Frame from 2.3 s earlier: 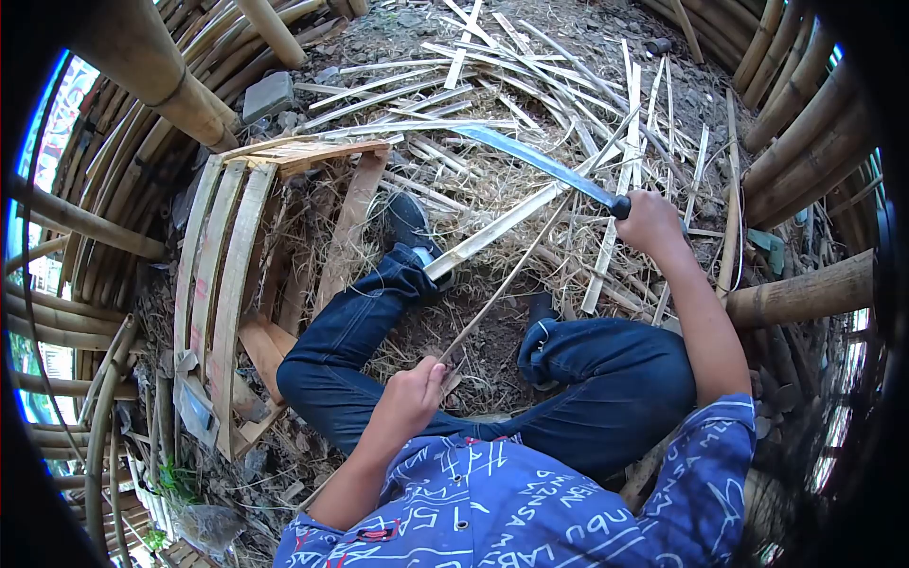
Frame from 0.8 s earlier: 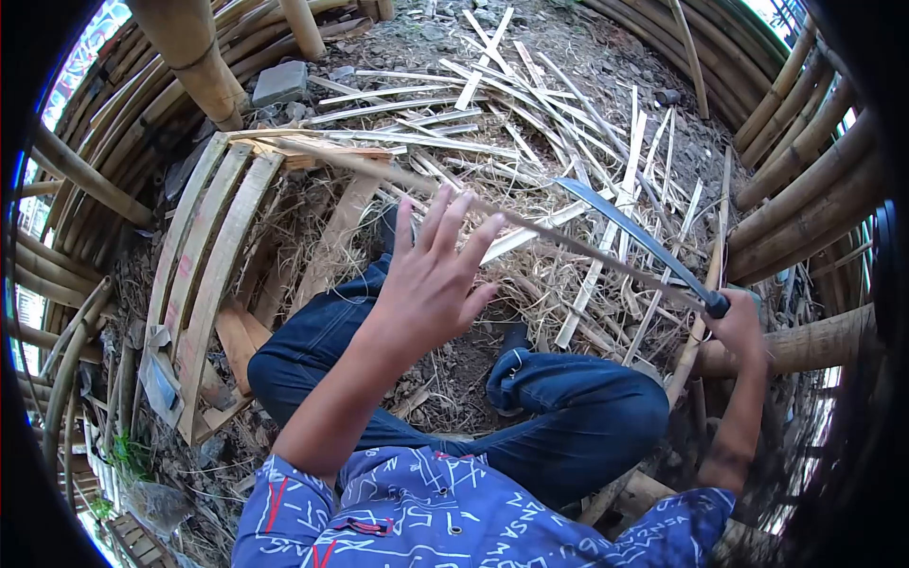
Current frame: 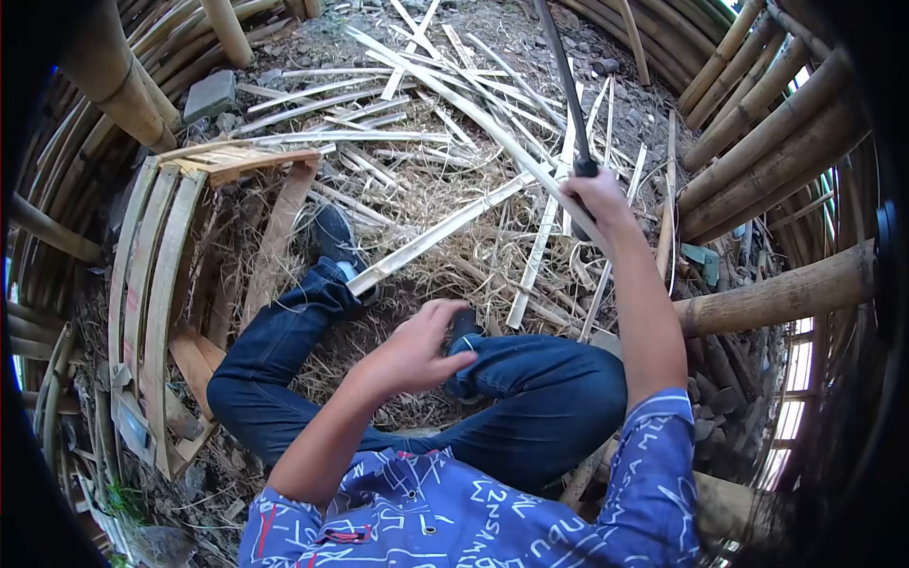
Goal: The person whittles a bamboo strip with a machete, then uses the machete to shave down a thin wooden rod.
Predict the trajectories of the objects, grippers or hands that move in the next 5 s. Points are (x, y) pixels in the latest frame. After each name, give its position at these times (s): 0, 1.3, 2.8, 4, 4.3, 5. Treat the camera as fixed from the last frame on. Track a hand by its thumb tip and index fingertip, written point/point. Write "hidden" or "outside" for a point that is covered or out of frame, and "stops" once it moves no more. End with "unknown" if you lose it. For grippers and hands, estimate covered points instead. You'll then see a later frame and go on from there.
machete with dark handle: (570, 88) (623, 142) (376, 327) (392, 278) (403, 252) (389, 255)
long thin bamboo strip: (490, 125) (446, 231) (339, 292) (339, 265) (344, 264) (319, 295)
left hand: (475, 348)/(465, 295) (448, 218)/(445, 220) (344, 380)/(356, 389) (345, 303)/(356, 312) (350, 308)/(365, 307) (312, 374)/(333, 384)
right hand: (563, 183)/(569, 181) (591, 196)/(596, 194) (469, 349)/(470, 335) (482, 315)/(486, 304) (493, 303)/(499, 294) (476, 314)/(481, 303)

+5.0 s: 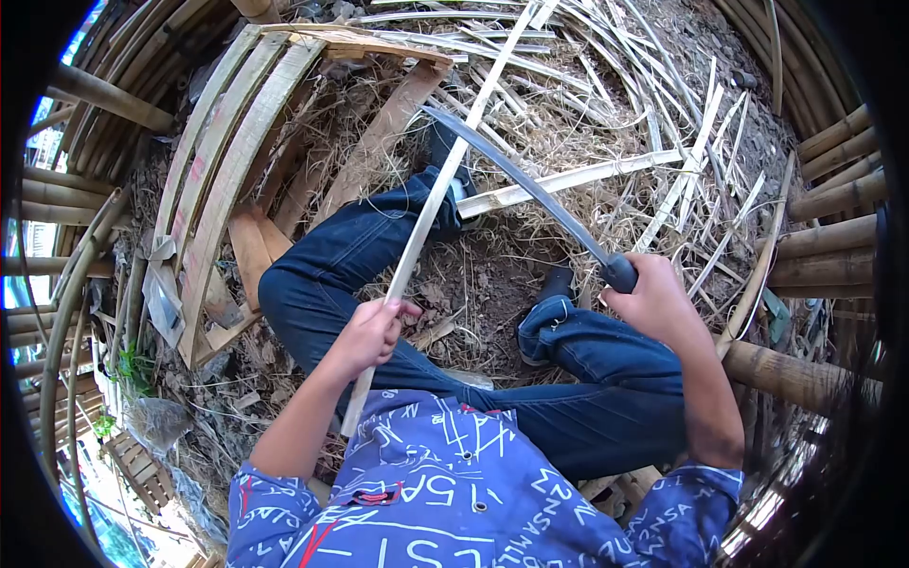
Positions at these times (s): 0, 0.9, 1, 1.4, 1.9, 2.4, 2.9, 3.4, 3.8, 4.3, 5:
machete with dark handle: (534, 189) (466, 272) (463, 273) (511, 235) (548, 200) (437, 278) (521, 211) (457, 247) (444, 260) (524, 206) (485, 242)
long thin bamboo strip: (432, 207) (530, 242) (528, 240) (514, 257) (502, 259) (504, 261) (498, 274) (495, 263) (490, 270) (490, 281) (493, 282)
left hand: (397, 295)/(417, 311) (486, 315)/(472, 327) (482, 315)/(472, 325) (463, 323)/(454, 340) (439, 331)/(434, 341) (446, 332)/(438, 349) (443, 344)/(435, 359) (431, 327)/(421, 332) (429, 332)/(420, 335) (430, 344)/(423, 349) (441, 346)/(432, 362)
right hand: (610, 287)/(614, 277) (534, 329)/(543, 319) (534, 327)/(542, 316) (564, 304)/(572, 295) (577, 274)/(585, 267) (508, 331)/(518, 318) (568, 277)/(574, 268) (513, 325)/(517, 315) (515, 319)/(523, 307) (555, 284)/(561, 276) (545, 297)/(551, 288)

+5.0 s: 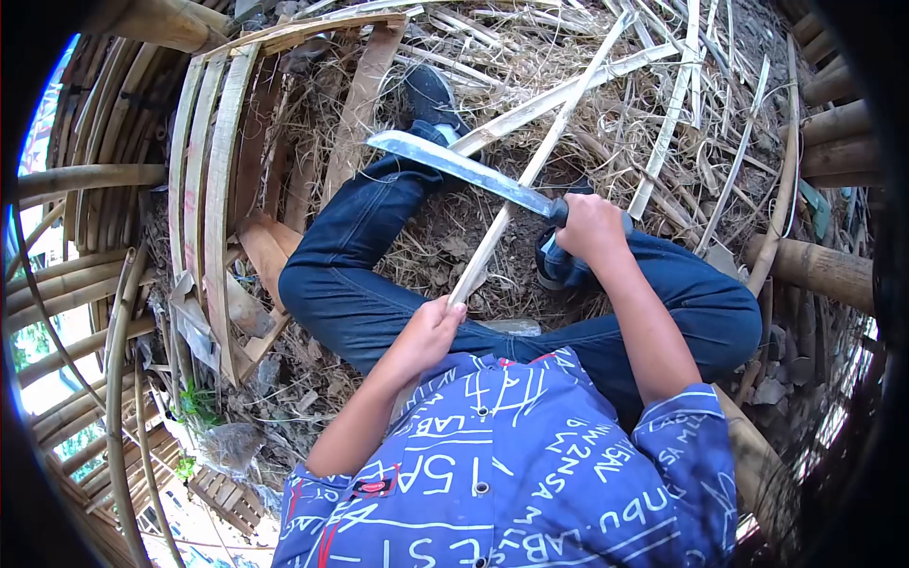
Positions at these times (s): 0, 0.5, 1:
machete with dark handle: (487, 179) (532, 116) (432, 220)
right hand: (566, 222)/(571, 211) (595, 168)/(601, 158) (523, 282)/(528, 270)

